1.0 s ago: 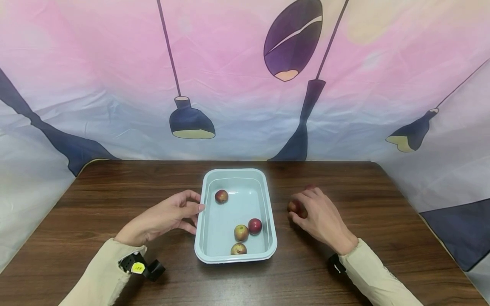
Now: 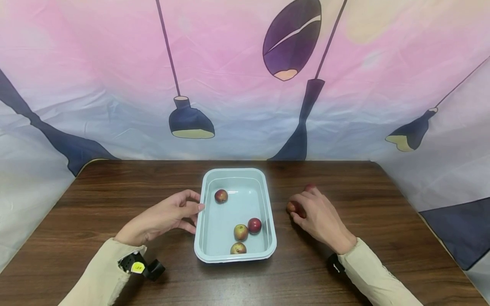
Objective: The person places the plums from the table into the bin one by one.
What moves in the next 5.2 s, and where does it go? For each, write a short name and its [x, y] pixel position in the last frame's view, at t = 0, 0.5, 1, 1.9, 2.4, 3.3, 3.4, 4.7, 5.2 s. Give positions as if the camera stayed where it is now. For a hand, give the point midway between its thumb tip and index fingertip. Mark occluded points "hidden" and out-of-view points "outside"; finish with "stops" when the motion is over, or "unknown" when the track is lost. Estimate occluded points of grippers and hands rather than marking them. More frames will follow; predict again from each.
red plum: [292, 207] [293, 205] [294, 203] [292, 203] [291, 203] [289, 204] [289, 204] [285, 206] [282, 208]
right hand: [287, 210] [287, 207] [287, 206] [285, 207] [285, 208] [282, 209] [282, 209] [277, 208] [275, 210]

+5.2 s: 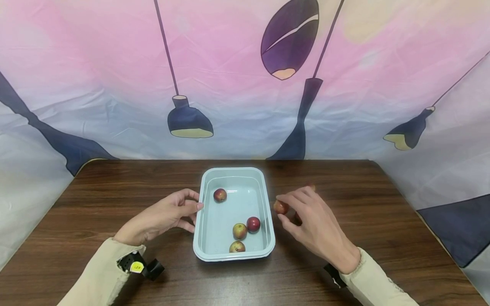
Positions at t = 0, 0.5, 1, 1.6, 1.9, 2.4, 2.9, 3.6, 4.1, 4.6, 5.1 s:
red plum: [281, 207] [278, 208] [277, 210] [273, 213] [271, 217] [268, 220] [263, 222] [257, 241] stops
right hand: [274, 208] [271, 211] [268, 211] [264, 217] [262, 220] [259, 224] [258, 224] [261, 221] [265, 218] [269, 218] [273, 216]

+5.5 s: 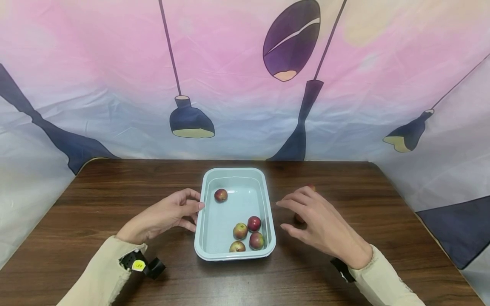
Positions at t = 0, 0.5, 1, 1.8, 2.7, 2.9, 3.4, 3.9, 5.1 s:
right hand: [274, 216] [276, 216] [276, 215] [278, 215] [280, 213] [281, 213] [283, 210] [285, 208] [289, 211]

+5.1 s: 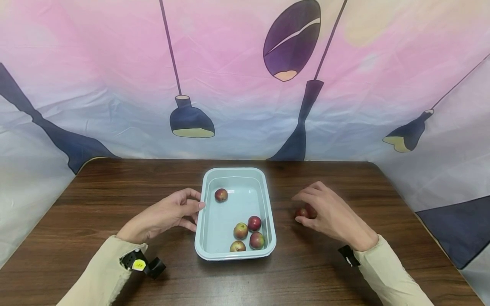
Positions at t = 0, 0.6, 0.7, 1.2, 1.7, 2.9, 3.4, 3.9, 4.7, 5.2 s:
red plum: [302, 215] [302, 215] [302, 215] [302, 215] [302, 215] [301, 215] [300, 214] [298, 213] [295, 214] [292, 213]
right hand: [289, 210] [292, 212] [292, 213] [293, 215] [294, 216] [296, 219] [295, 218] [292, 217] [288, 217] [283, 215]

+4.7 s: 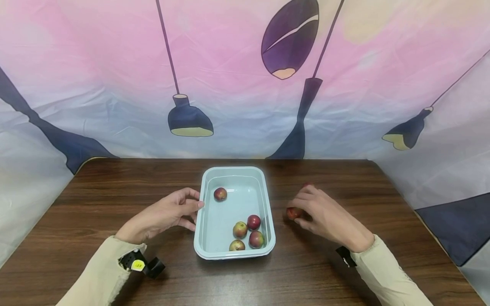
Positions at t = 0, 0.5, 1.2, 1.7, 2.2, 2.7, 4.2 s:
red plum: [294, 212] [291, 212] [285, 212] [283, 214] [280, 216] [276, 217] [250, 189]
right hand: [287, 216] [282, 214] [277, 216] [274, 217] [272, 220] [268, 222] [270, 210]

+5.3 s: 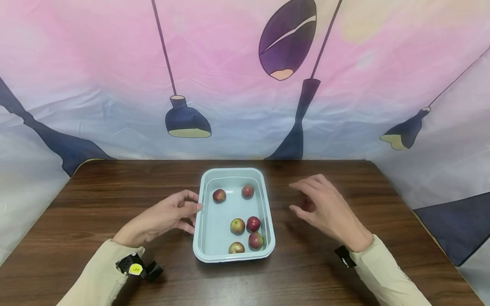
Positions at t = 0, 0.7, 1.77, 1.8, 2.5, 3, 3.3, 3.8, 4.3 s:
right hand: [285, 198] [295, 205] [303, 211] [303, 211] [305, 211] [304, 213] [303, 212] [301, 212] [296, 211]

